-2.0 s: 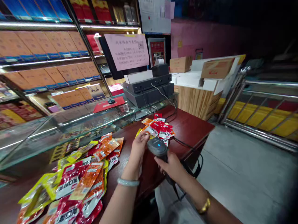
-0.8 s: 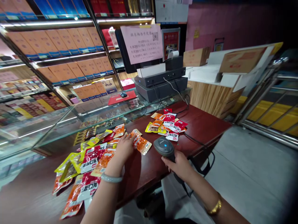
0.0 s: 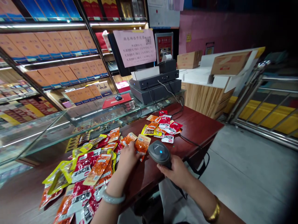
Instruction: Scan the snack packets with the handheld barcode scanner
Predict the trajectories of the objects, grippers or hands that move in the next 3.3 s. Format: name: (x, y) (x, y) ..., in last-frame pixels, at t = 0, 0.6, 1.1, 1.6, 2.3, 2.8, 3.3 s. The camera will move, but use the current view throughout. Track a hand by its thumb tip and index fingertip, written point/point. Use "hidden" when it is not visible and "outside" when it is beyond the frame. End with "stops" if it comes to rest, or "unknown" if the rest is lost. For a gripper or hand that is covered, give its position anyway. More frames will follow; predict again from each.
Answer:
handheld barcode scanner: (160, 154) (162, 152) (163, 152) (164, 151) (162, 146) (164, 148) (165, 150)
orange snack packet: (142, 145) (146, 138) (165, 126) (165, 126) (165, 126) hidden hidden
orange snack packet: (129, 140) (129, 140) (129, 140) (133, 139) (150, 132) (168, 122) (171, 122)
left hand: (141, 152)/(136, 146) (145, 141)/(141, 139) (148, 134)/(145, 128) (131, 143)/(126, 140) (149, 136)/(145, 134) (166, 127)/(163, 120) (139, 164)/(129, 152)

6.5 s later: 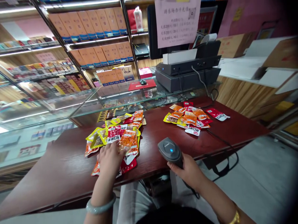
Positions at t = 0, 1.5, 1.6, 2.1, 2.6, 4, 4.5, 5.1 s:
handheld barcode scanner: (170, 151) (190, 142) (189, 142) (202, 139) (204, 142) (169, 156) (174, 144) (190, 141)
orange snack packet: (127, 141) (161, 128) (162, 128) (179, 120) (190, 116) stops
orange snack packet: (149, 144) (149, 144) (149, 144) (149, 144) (149, 144) (148, 138) (162, 131) (176, 124)
left hand: (126, 146)/(118, 141) (171, 132)/(170, 130) (172, 132)/(172, 130) (185, 126)/(186, 126) unknown
right hand: (168, 163)/(167, 158) (186, 152)/(183, 148) (187, 152)/(184, 147) (198, 148)/(196, 142) (200, 150)/(199, 150) (168, 169)/(167, 162) (171, 157)/(168, 150) (186, 151)/(183, 141)

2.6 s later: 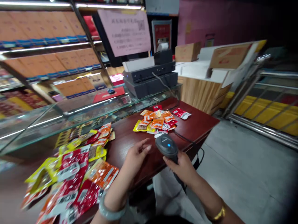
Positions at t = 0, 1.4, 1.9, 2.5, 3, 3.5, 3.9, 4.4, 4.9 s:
handheld barcode scanner: (167, 147) (136, 174) (136, 161) (154, 151) (162, 153) (136, 178) (135, 182) (140, 161) (157, 149)
orange snack packet: (103, 174) (112, 158) (128, 145) (143, 133) (161, 118) stops
red and white snack packet: (89, 196) (89, 196) (89, 196) (89, 196) (89, 196) (88, 196) (105, 175) (128, 151) (148, 129)
right hand: (163, 157)/(164, 157) (134, 190)/(134, 181) (132, 177)/(131, 169) (150, 163)/(148, 152) (158, 164)/(158, 161) (133, 194)/(134, 187) (132, 201)/(132, 189) (136, 178)/(136, 171) (153, 161)/(153, 154)

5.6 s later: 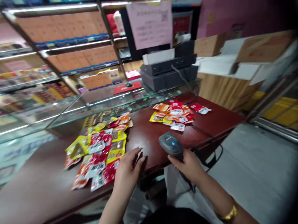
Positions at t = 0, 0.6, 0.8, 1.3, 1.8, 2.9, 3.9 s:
handheld barcode scanner: (171, 146) (146, 168) (147, 168) (150, 162) (155, 155) (171, 123) (146, 147)
red and white snack packet: (105, 175) (111, 172) (113, 167) (129, 155) (134, 145) (181, 108) hidden
yellow snack packet: (116, 150) (116, 150) (116, 150) (116, 150) (116, 150) (116, 150) (130, 151)
left hand: (142, 158)/(142, 151) (104, 178)/(102, 165) (112, 176)/(108, 165) (129, 160)/(119, 153) (133, 148)/(128, 146) (158, 128)/(158, 123) (135, 150)/(135, 144)
right hand: (168, 156)/(167, 155) (143, 181)/(145, 174) (143, 182)/(145, 174) (147, 177)/(147, 168) (152, 169)/(151, 164) (167, 131)/(168, 134) (143, 157)/(147, 156)

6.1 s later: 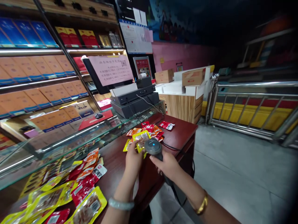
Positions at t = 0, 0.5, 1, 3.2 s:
handheld barcode scanner: (145, 158) (154, 148) (124, 183) (148, 158)
yellow snack packet: (88, 208) (88, 208) (99, 201) (146, 133)

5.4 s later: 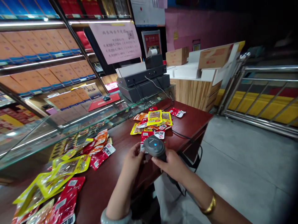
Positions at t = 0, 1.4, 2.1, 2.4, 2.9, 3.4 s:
handheld barcode scanner: (154, 148) (141, 166) (137, 177) (147, 159) (148, 158) (141, 165)
red and white snack packet: (147, 140) (148, 146) stops
red and white snack packet: (103, 156) hidden (108, 163) (129, 146) (143, 139) (143, 139)
right hand: (153, 158)/(152, 153) (139, 183)/(140, 174) (136, 194)/(135, 185) (144, 173)/(143, 165) (146, 171)/(147, 168) (139, 179)/(140, 172)

